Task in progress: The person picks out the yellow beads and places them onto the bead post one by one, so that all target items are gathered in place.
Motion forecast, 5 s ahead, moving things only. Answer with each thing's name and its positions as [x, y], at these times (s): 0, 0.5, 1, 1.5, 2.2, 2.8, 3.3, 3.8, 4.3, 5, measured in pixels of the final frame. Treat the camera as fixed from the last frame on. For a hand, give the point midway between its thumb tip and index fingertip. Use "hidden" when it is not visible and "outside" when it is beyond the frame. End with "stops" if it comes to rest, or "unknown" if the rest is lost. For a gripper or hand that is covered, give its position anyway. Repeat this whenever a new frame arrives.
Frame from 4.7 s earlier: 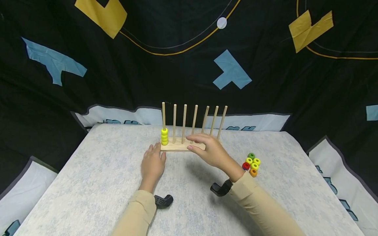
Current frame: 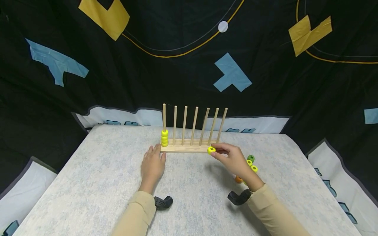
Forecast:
yellow bead: [211, 150] [202, 128] [193, 107] [179, 101] [165, 102] [165, 129] stops
right hand: [206, 149] [197, 128] [188, 106] [175, 101] [161, 101] [161, 102] [167, 112] [175, 131] [186, 147] [212, 149]

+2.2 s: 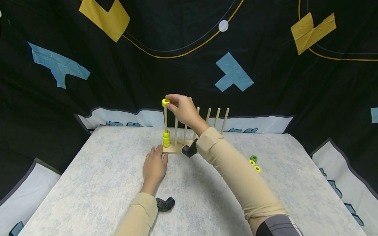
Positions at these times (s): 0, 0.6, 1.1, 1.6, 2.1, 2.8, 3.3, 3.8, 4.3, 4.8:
yellow bead: [166, 103] [166, 129] stops
right hand: [162, 102] [162, 102] [168, 112] [176, 132] [187, 148] [213, 149] [240, 149] [253, 161] [252, 166] [251, 167]

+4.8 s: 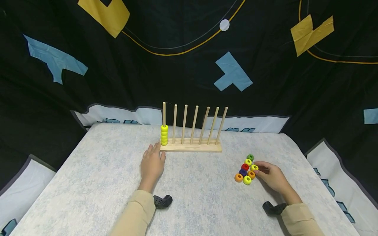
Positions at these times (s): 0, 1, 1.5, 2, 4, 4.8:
yellow bead: [255, 168] [235, 154] [214, 150] [206, 131] [164, 101] [164, 124]
right hand: [248, 166] [229, 152] [209, 149] [202, 130] [160, 101] [165, 111]

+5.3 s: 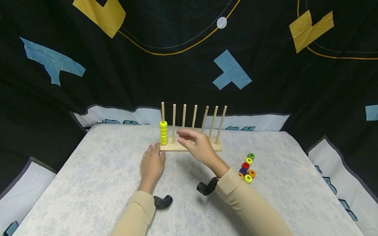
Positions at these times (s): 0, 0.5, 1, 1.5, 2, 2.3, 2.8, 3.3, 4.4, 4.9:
yellow bead: [249, 161] [249, 161] [249, 161] [249, 161] [247, 160] [248, 160] [248, 160] [249, 160] [238, 150] [218, 147]
right hand: [174, 135] [194, 146] [228, 145] [246, 151] [244, 156] [243, 157] [243, 159] [244, 160] [231, 148] [212, 145]

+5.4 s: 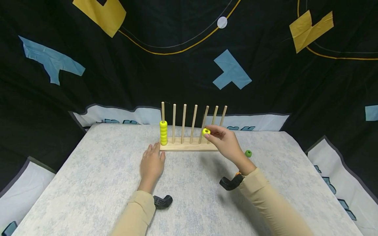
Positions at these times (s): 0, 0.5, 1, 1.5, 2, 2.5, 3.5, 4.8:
yellow bead: [206, 132] [199, 106] [191, 97] [174, 97] [165, 99] [163, 101] [163, 119] [163, 119]
right hand: [200, 131] [193, 106] [185, 96] [169, 96] [159, 98] [157, 100] [158, 102] [197, 167]

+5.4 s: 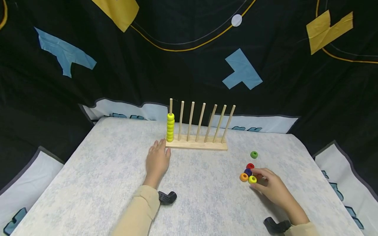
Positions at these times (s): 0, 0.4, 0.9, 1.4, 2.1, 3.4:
yellow bead: [252, 180] [252, 181] [249, 172] [228, 133] [204, 101] [172, 99]
right hand: [244, 176] [244, 178] [241, 171] [222, 133] [198, 101] [167, 98]

